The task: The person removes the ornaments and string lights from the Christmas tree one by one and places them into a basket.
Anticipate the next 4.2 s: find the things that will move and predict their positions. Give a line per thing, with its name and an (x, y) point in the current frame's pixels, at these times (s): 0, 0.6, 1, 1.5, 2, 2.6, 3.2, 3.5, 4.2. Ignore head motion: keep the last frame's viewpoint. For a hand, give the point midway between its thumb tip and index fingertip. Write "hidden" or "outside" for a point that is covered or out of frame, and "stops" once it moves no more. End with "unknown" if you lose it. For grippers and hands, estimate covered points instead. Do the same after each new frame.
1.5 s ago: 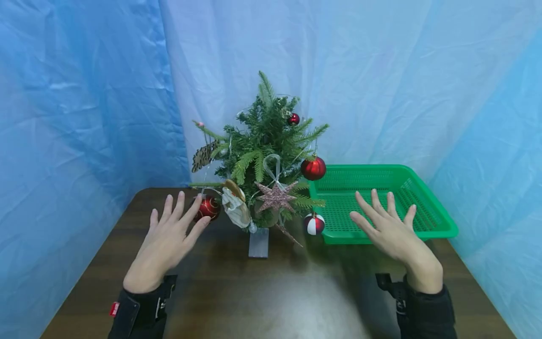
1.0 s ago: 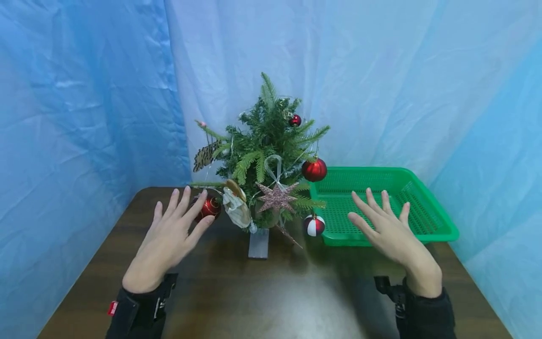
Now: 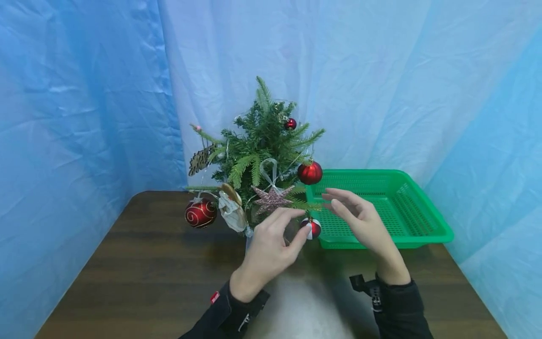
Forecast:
left hand: (304, 220) (304, 227) (306, 231) (307, 235) (308, 236) (308, 230) (311, 231) stops
right hand: (326, 198) (316, 206) (312, 209) (308, 211) (306, 209) (311, 206) (315, 207) (315, 211) (317, 216)

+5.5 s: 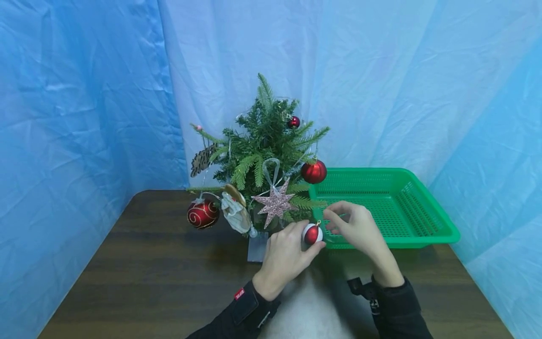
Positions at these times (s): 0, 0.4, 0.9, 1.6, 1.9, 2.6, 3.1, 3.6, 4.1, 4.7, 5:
small red, white and black bauble: (313, 234) (324, 230) (356, 206) (373, 192) (379, 202) (388, 203) (395, 212) (395, 212) (395, 212) hidden hidden
left hand: (315, 233) (321, 233) (330, 241) (331, 239) (329, 241) (328, 240) (328, 241) (333, 240) (336, 201) (317, 183) (314, 180)
right hand: (320, 214) (331, 207) (359, 177) (368, 177) (375, 184) (388, 189) (390, 192) (389, 185) (358, 148) (320, 146) (314, 152)

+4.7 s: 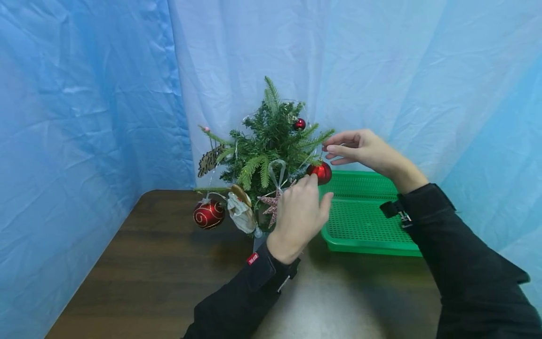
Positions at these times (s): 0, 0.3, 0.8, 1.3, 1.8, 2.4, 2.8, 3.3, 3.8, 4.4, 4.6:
red ribbed bauble: (319, 173) (318, 173) (321, 176) (327, 175) (326, 176) (329, 172) (330, 174) (331, 170) (330, 160) (330, 162) (334, 165)
left hand: (322, 185) (320, 181) (317, 176) (326, 177) (326, 179) (329, 175) (329, 178) (329, 175) (327, 164) (328, 165) (332, 168)
right hand: (325, 148) (319, 153) (322, 153) (324, 150) (324, 151) (326, 147) (325, 149) (326, 141) (326, 131) (337, 131) (341, 135)

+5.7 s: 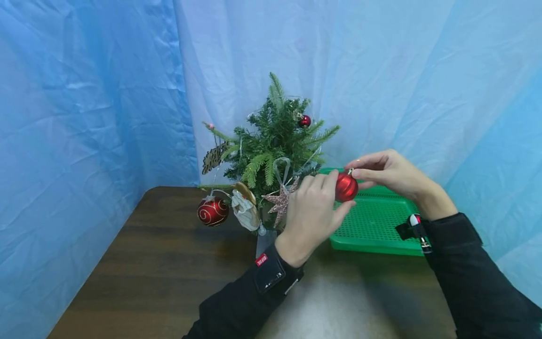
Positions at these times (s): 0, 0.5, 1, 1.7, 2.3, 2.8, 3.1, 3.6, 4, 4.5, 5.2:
red ribbed bauble: (346, 187) (350, 184) (365, 173) (383, 194) (396, 200) stops
left hand: (342, 187) (344, 185) (364, 214) (361, 247) (349, 247) (347, 246) (347, 246) (347, 247) (347, 247) (348, 237) (293, 214)
right hand: (346, 173) (351, 171) (368, 164) (382, 184) (395, 192) (394, 196) (397, 197) (399, 195) (399, 195) (399, 168) (375, 163)

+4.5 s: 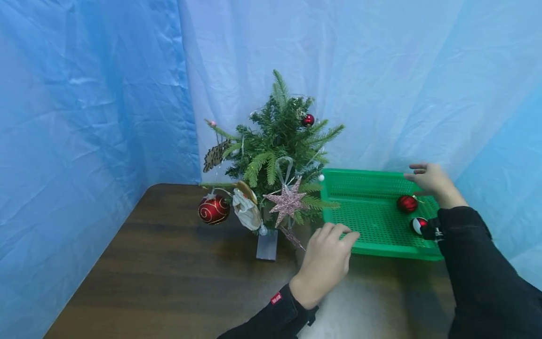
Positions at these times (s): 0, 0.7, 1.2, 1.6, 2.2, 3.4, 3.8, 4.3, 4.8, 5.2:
left hand: (350, 239) (294, 215) (281, 215) (274, 214) (274, 213) (267, 211) stops
right hand: (403, 170) (379, 164) (325, 184) (305, 187) (299, 187) (301, 185) (304, 178) (287, 164) stops

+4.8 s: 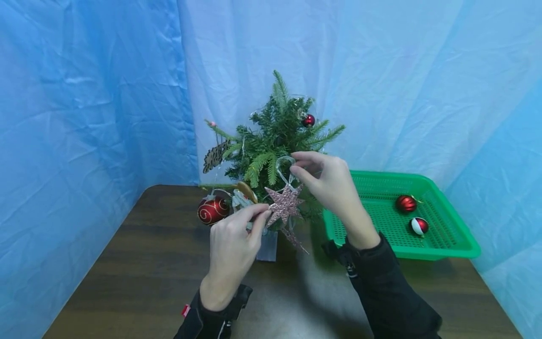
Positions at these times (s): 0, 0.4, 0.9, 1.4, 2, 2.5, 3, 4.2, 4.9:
pink glitter star with silver ribbon loop: (285, 203) (285, 202) (285, 202) (283, 200) (281, 199) (278, 196) (281, 199) (314, 216) (312, 217)
left hand: (267, 210) (268, 210) (268, 209) (266, 207) (264, 205) (261, 203) (264, 205) (294, 221) (295, 221)
right hand: (288, 163) (288, 163) (287, 162) (287, 161) (286, 163) (284, 167) (301, 173) (342, 200) (338, 200)

